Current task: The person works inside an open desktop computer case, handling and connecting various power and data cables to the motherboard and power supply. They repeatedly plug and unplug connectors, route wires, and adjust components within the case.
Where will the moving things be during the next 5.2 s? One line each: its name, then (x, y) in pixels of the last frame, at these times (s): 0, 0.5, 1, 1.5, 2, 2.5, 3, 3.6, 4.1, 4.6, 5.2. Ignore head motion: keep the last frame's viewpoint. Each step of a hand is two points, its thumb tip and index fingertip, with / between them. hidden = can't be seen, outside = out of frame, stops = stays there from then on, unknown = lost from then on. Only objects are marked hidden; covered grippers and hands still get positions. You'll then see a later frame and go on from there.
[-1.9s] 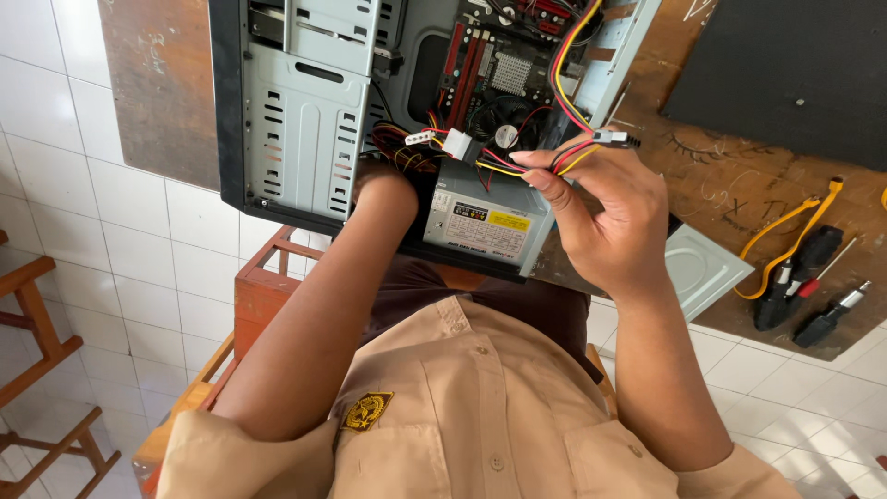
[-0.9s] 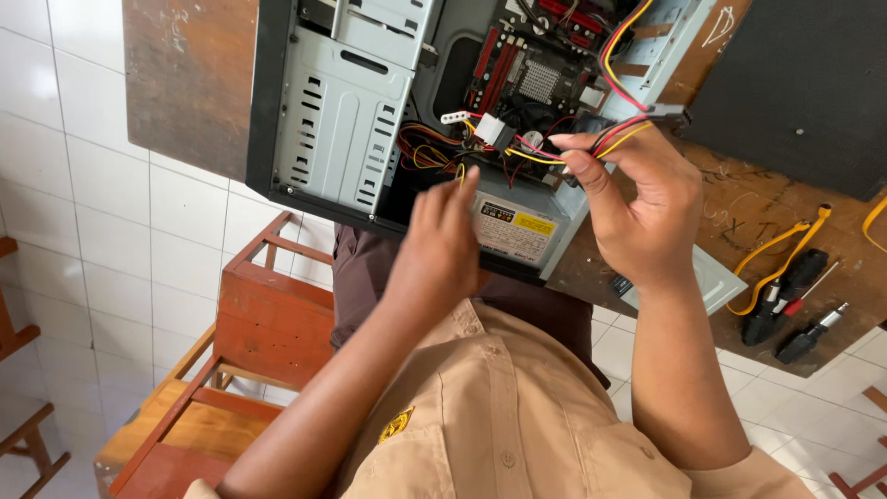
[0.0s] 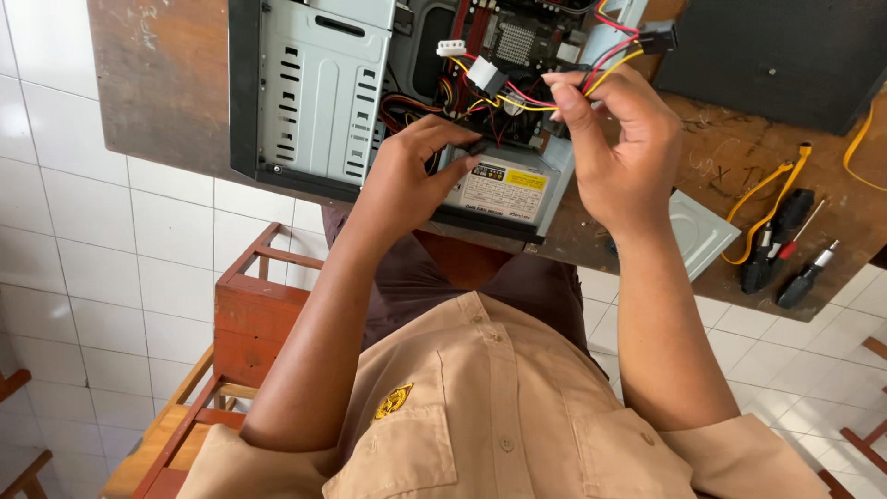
bundle of red, yellow and black power supply cables: (513, 94) (486, 79) (481, 82) (462, 114) (457, 115) (454, 121) (462, 116) (508, 84) (510, 84) (523, 85) (525, 86)
left hand: (477, 159)/(480, 137) (436, 80)/(431, 91) (440, 83)/(435, 91) (432, 76)/(437, 96) (424, 87)/(419, 107) (417, 128)/(404, 136) (438, 160)/(420, 127) (439, 156)/(419, 161) (398, 99)/(402, 62) (392, 104)/(394, 88) (435, 112)/(420, 91)
right hand: (562, 87)/(550, 84) (540, 72)/(530, 66) (519, 85)/(515, 77) (453, 135)/(459, 125) (466, 123)/(469, 120) (465, 131)/(465, 123) (474, 130)/(468, 122) (566, 73)/(549, 66) (580, 90)/(562, 89) (609, 80)/(581, 85) (606, 80)/(580, 92)

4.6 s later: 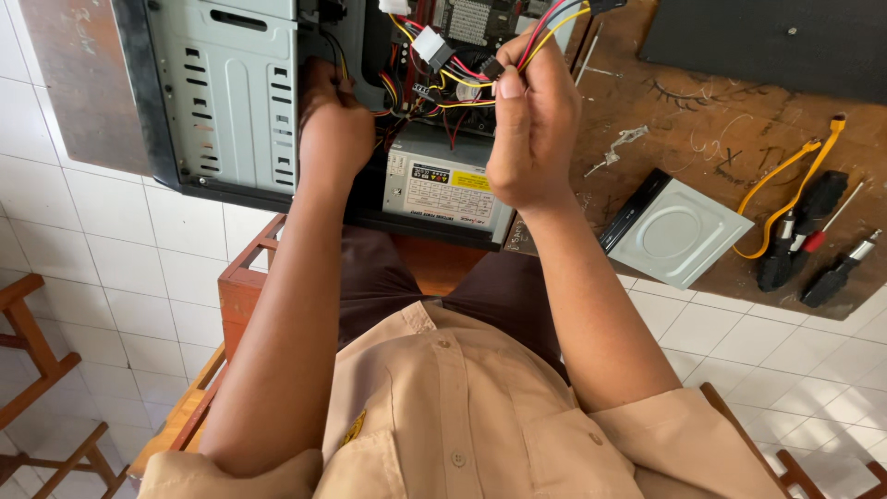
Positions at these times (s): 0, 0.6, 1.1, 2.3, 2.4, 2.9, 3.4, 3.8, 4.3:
bundle of red, yellow and black power supply cables: (463, 75) (460, 78) (450, 70) (449, 67) (446, 68) (425, 66) (444, 52) (435, 45) (429, 60)
left hand: (341, 99)/(344, 81) (378, 109)/(368, 85) (374, 108)/(367, 129) (352, 197)/(350, 138) (343, 210)/(344, 134) (373, 208)/(387, 207) (371, 190)/(373, 115) (385, 92)/(367, 78) (384, 32)/(377, 16)
right hand: (512, 77)/(496, 81) (508, 78)/(494, 89) (506, 77)/(494, 79) (485, 82)/(480, 63) (482, 78)/(480, 61) (474, 67)/(476, 61) (465, 64)/(468, 70) (473, 58)/(476, 65) (450, 83)/(450, 82)

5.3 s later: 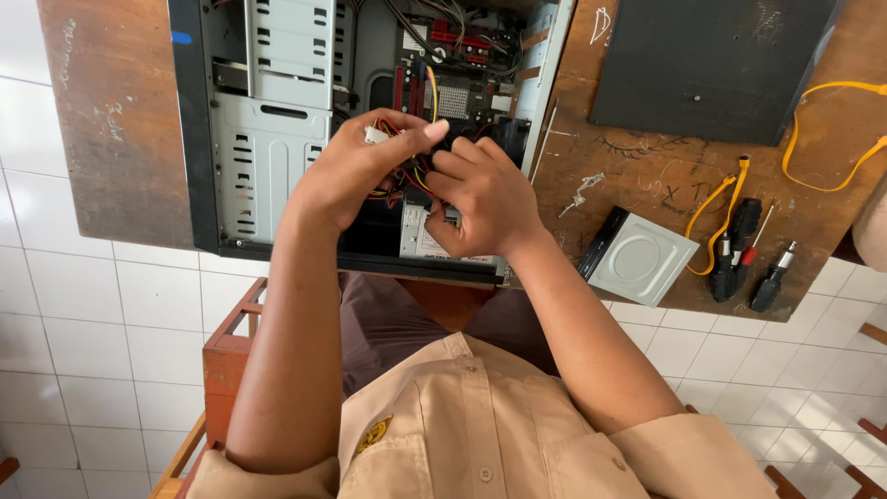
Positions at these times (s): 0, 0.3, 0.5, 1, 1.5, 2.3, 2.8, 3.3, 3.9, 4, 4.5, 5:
bundle of red, yellow and black power supply cables: (416, 155) (407, 164) (402, 171) (384, 154) (395, 174) (445, 174) (409, 183) (392, 195) (376, 214) (375, 219) (373, 204) (381, 208)
left hand: (440, 129)/(431, 130) (427, 158)/(423, 146) (419, 164)/(407, 162) (379, 131)/(366, 145) (377, 146)/(368, 141) (484, 192)/(474, 188) (411, 166)/(408, 172) (381, 179)/(374, 179) (367, 179)/(355, 186) (370, 189)/(357, 195) (352, 190)/(344, 196) (329, 196)/(357, 163)
right hand: (435, 202)/(440, 199) (427, 200)/(431, 193) (421, 198)/(431, 195) (456, 233)/(454, 200) (530, 204)/(534, 204) (524, 161)/(506, 150) (528, 186)/(520, 179) (515, 179)/(513, 189) (441, 187)/(434, 151) (404, 175)/(413, 129) (410, 185)/(415, 169) (431, 207)/(427, 181)

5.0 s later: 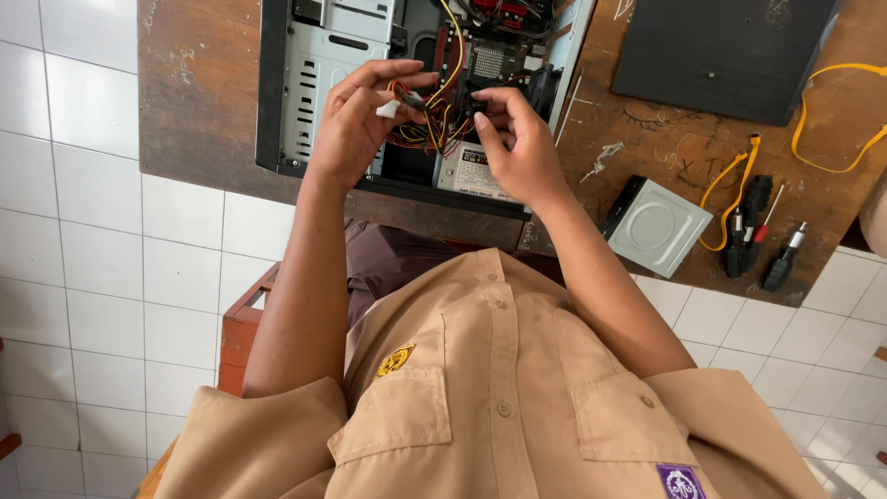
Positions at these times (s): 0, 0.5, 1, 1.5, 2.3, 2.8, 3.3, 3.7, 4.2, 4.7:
bundle of red, yellow and black power supply cables: (432, 116) (427, 118) (437, 118) (453, 78) (447, 92) (450, 103) (450, 96) (452, 97) (454, 90) (451, 100)
left hand: (392, 95)/(417, 69) (393, 113)/(414, 76) (387, 102)/(403, 104) (422, 30)/(436, 32) (423, 152)/(418, 156) (414, 160)/(410, 149) (416, 150)/(409, 119) (421, 150)/(417, 153) (419, 117)/(413, 107) (441, 124)/(427, 124)
right hand: (476, 119)/(474, 100) (451, 144)/(455, 106) (500, 100)/(478, 106) (528, 97)/(527, 78) (589, 103)/(578, 99) (597, 127)/(589, 122) (600, 133)/(593, 130) (600, 138)/(593, 134) (597, 152)/(588, 146) (595, 169)/(585, 161)

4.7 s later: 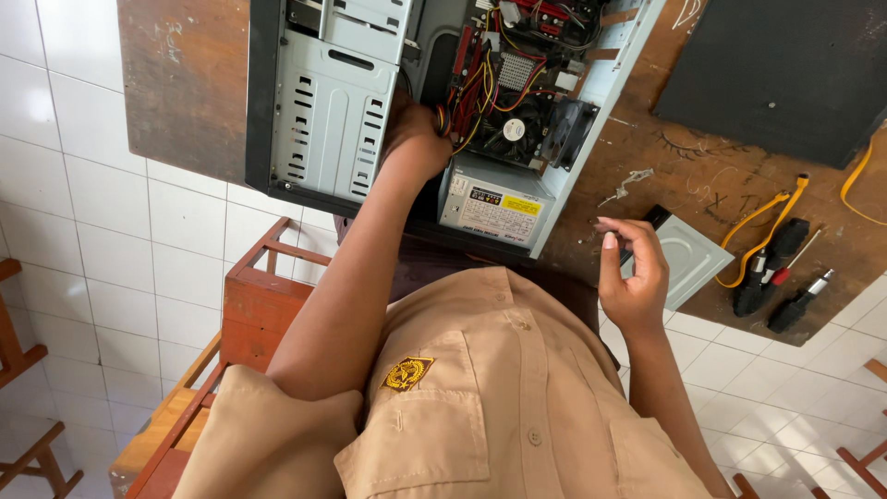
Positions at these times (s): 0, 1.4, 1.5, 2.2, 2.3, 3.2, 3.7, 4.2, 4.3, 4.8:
bundle of red, yellow and black power supply cables: (468, 108) (469, 119) (463, 128) (457, 165) (458, 162) (475, 165) (481, 165) (483, 179) (482, 185) (476, 186)
left hand: (453, 136)/(439, 130) (464, 124)/(455, 117) (466, 131)/(456, 112) (445, 176)/(441, 146) (444, 168)/(438, 132) (455, 180)/(448, 149) (452, 161)/(440, 136) (468, 177)/(450, 145) (465, 178)/(450, 148) (466, 182)/(439, 144)
right hand: (611, 233)/(601, 221) (634, 276)/(626, 261) (634, 272)/(626, 257) (572, 228)/(574, 194) (551, 218)/(557, 180) (513, 144)/(513, 135) (518, 161)/(519, 157) (511, 172)/(522, 159) (502, 182)/(514, 163) (471, 222)/(487, 190)

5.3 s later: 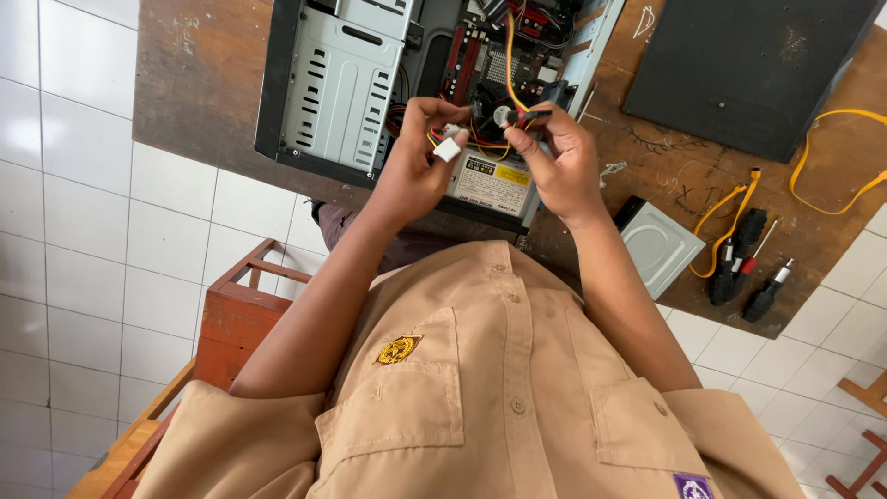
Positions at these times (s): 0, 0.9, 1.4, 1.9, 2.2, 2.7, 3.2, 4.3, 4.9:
bundle of red, yellow and black power supply cables: (488, 139) (478, 104) (469, 79) (477, 92) (483, 93) (483, 88) (476, 98) (460, 110) (491, 107)
left hand: (460, 133)/(450, 112) (427, 91)/(448, 79) (416, 126)/(408, 100) (421, 172)/(420, 175) (413, 172)/(414, 173) (436, 138)/(426, 144) (415, 162)/(411, 156) (415, 149)/(416, 146) (455, 151)/(444, 152)
right hand: (505, 130)/(507, 127) (518, 86)/(518, 87) (505, 83)/(516, 86) (511, 83)/(521, 80) (520, 81)/(524, 73) (515, 88)/(519, 74) (532, 80)/(524, 75) (520, 93)/(516, 85) (521, 96)/(519, 93)

